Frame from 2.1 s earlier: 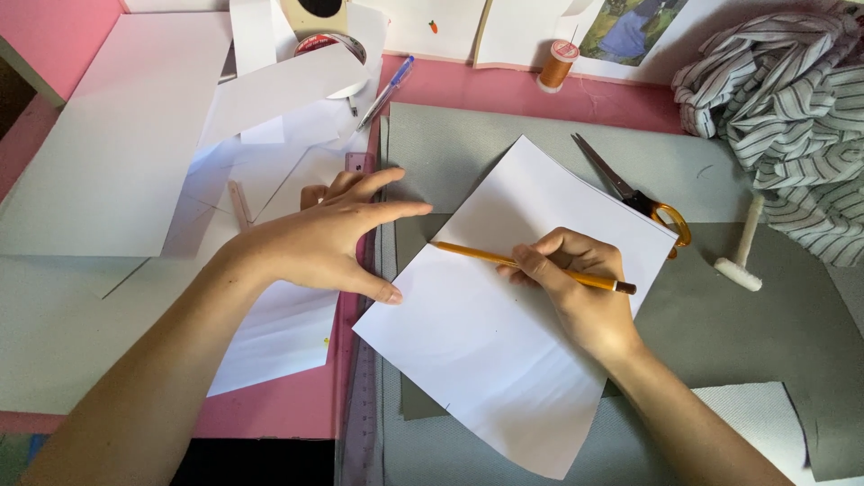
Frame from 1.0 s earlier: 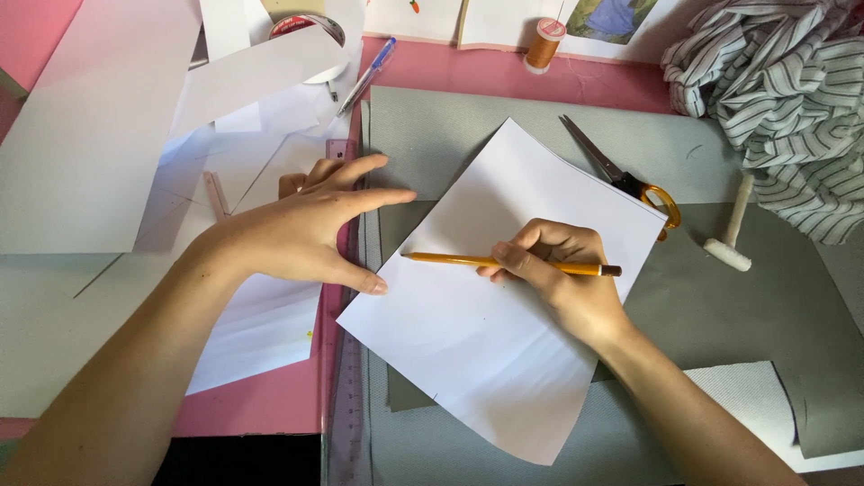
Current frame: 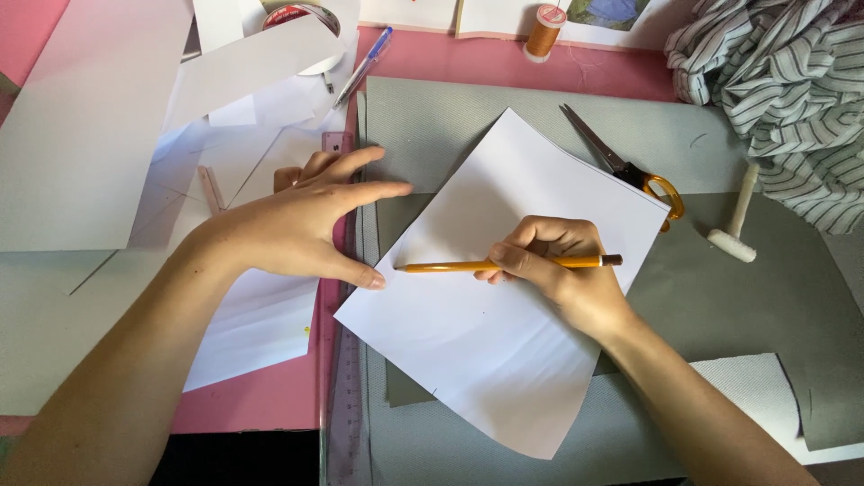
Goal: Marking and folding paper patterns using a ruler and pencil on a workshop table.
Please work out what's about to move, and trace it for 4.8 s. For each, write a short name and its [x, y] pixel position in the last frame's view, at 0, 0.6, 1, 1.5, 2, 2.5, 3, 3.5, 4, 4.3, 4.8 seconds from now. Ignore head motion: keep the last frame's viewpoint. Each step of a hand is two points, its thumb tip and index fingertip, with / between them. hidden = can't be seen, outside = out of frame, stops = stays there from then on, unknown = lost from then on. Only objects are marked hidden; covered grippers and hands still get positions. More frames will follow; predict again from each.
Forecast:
yellow pencil: [509, 265] [507, 268] [507, 271] [507, 275] [507, 276] [507, 281] [507, 290] [509, 299] [511, 305] stops
right hand: [494, 250]/[498, 270] [490, 255]/[498, 273] [490, 261]/[497, 275] [490, 263]/[495, 276] [490, 262]/[497, 277] [487, 268]/[497, 282] [488, 281]/[503, 292] [487, 286]/[510, 306] [490, 294]/[509, 312] [491, 297]/[507, 313] [492, 300]/[510, 319]

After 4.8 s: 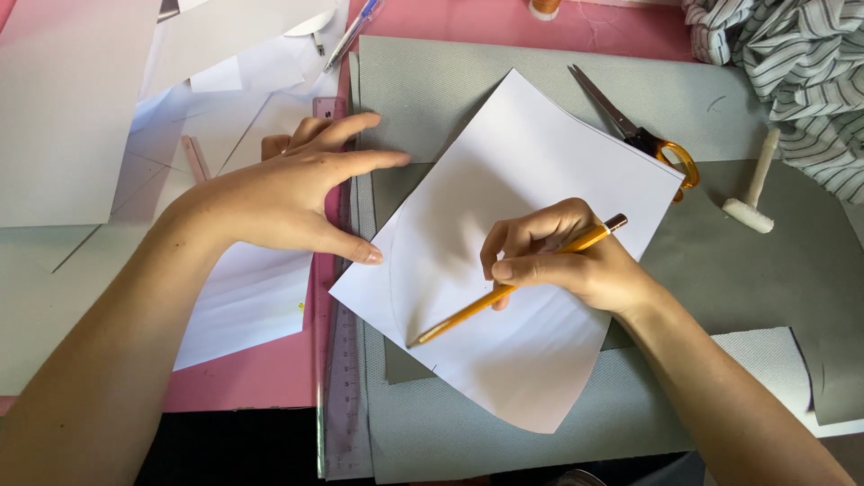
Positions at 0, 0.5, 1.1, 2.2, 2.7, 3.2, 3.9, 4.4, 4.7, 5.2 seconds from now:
yellow pencil: [517, 283] [518, 282] [523, 287] [530, 251] [559, 185] [523, 216] [524, 215] [527, 217] [521, 222] [515, 227]
left hand: [373, 261]/[409, 163] [373, 262]/[409, 166] [371, 261]/[410, 165] [371, 258]/[412, 178] [391, 240]/[400, 188] [392, 243]/[397, 182] [371, 247]/[392, 183] [371, 253]/[387, 181] stops
right hand: [493, 273]/[512, 293] [492, 270]/[515, 292] [498, 273]/[517, 297] [527, 220]/[543, 251] [568, 152]/[562, 175] [512, 214]/[515, 215] [517, 212]/[518, 212] [516, 204]/[520, 217] [511, 211]/[516, 224] [507, 215]/[516, 230]

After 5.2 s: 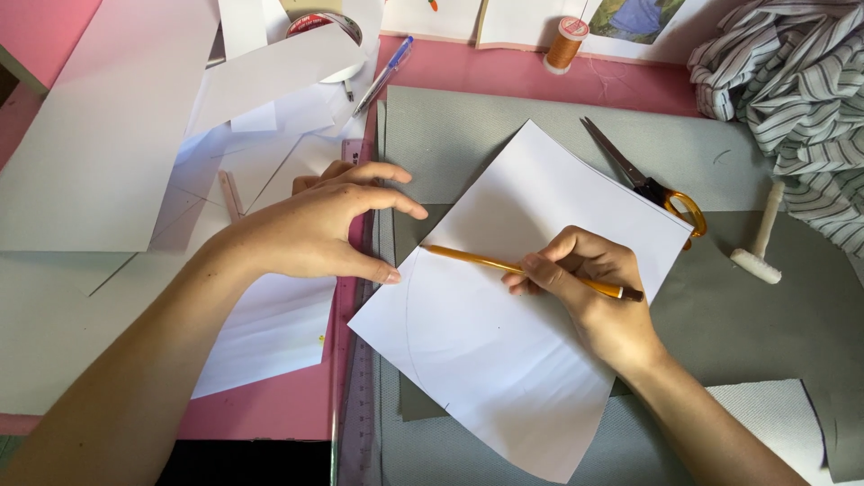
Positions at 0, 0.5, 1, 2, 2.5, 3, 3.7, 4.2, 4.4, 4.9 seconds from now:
yellow pencil: [532, 270] [532, 276] [530, 278] [528, 290] [527, 298] [528, 305] [528, 312] [531, 325] stops
right hand: [525, 259]/[533, 273] [526, 262]/[535, 279] [526, 265]/[543, 285] [522, 274]/[540, 299] [519, 283]/[537, 308] [521, 290]/[539, 311] [521, 297]/[540, 314] [521, 306]/[538, 322] [525, 309]/[536, 323] [528, 312]/[537, 323]

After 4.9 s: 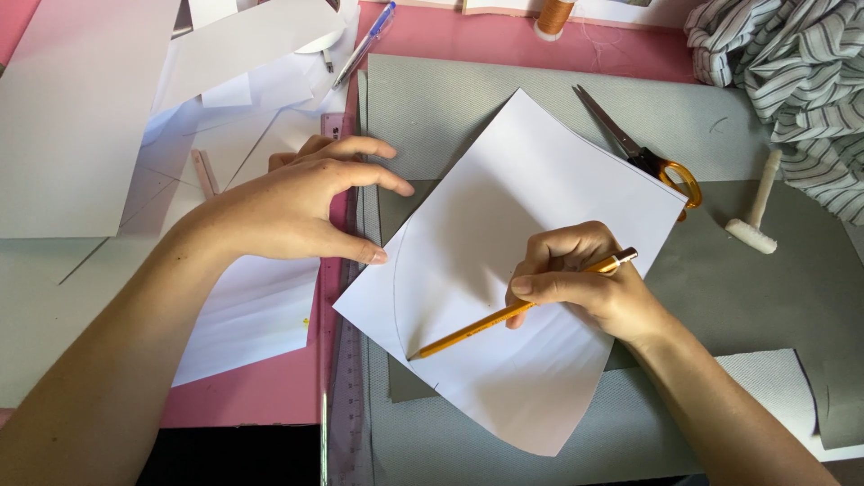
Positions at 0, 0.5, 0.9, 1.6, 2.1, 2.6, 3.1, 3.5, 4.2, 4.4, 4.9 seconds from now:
yellow pencil: [522, 306] [535, 316] [536, 290] [719, 153] [724, 156] [724, 161] stops
white paper sheet with pencil marks: [505, 273] [505, 273] [504, 274] [516, 267] [521, 221] [540, 153] [561, 351] [593, 314] [539, 280] [538, 274] [533, 267]
left hand: [382, 265]/[409, 203] [381, 262]/[410, 202] [377, 267]/[408, 204] [444, 293]/[417, 207] [415, 218]/[439, 145] [399, 108]/[462, 42] [449, 435]/[513, 363] [537, 328]/[466, 352] [618, 274]/[614, 258] [610, 266]/[616, 246] [608, 262]/[618, 237]
right hand: [517, 289]/[527, 299] [524, 297]/[548, 306] [535, 270]/[561, 281] [740, 207]/[716, 154] [714, 193]/[718, 158] [746, 139]/[749, 141] outside/[659, 400] [706, 330]/[705, 368] [625, 332]/[648, 275] [626, 318]/[651, 265] [615, 309]/[643, 254]

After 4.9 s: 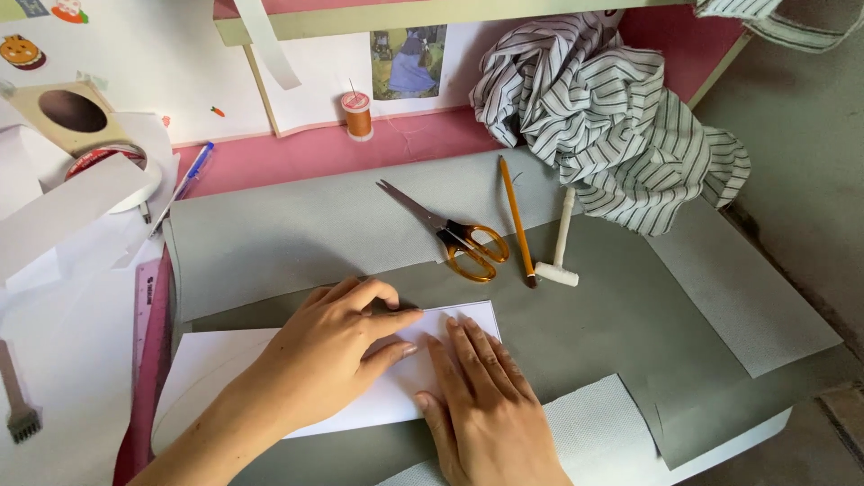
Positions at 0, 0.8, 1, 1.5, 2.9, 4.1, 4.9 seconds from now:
white paper sheet with pencil marks: [331, 375] [336, 374] [337, 374] [337, 373] [344, 380] [351, 387] [351, 396]
left hand: [410, 346]/[421, 317] [411, 344]/[419, 315] [411, 344]/[418, 315] [410, 343]/[420, 314] [421, 351]/[454, 312] [464, 435]/[459, 325] [439, 335]/[476, 320]
right hand: [417, 394]/[431, 333] [420, 386]/[433, 332] [425, 385]/[435, 332] [425, 384]/[434, 329] [489, 322]/[538, 362] [498, 322]/[539, 363] [512, 324]/[491, 332]

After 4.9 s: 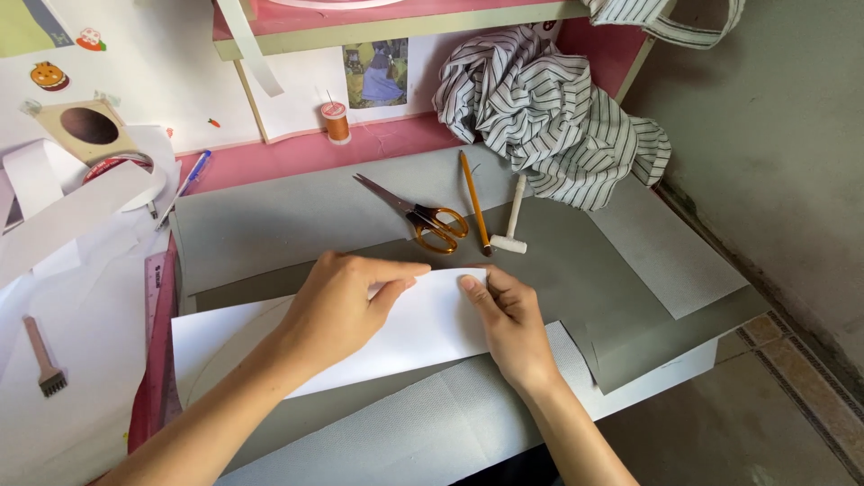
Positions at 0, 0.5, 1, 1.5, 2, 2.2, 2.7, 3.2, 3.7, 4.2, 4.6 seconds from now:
left hand: [401, 282]/[430, 269] [398, 287]/[422, 274] [398, 282]/[417, 275] [399, 281]/[417, 278] [380, 285]/[399, 305] [371, 290]/[370, 294] [404, 281]/[384, 297] [407, 282]/[396, 304] [407, 290]/[422, 274] [408, 293]/[417, 285] [424, 291]/[433, 276]
right hand: [466, 278]/[450, 288] [467, 284]/[459, 299] [376, 411]/[415, 325] [372, 424]/[409, 330] [375, 420]/[400, 334] [374, 421]/[401, 335] [374, 420]/[399, 338] [383, 385]/[399, 314] [390, 345]/[423, 287] [465, 295]/[483, 254] [475, 276]/[464, 270]

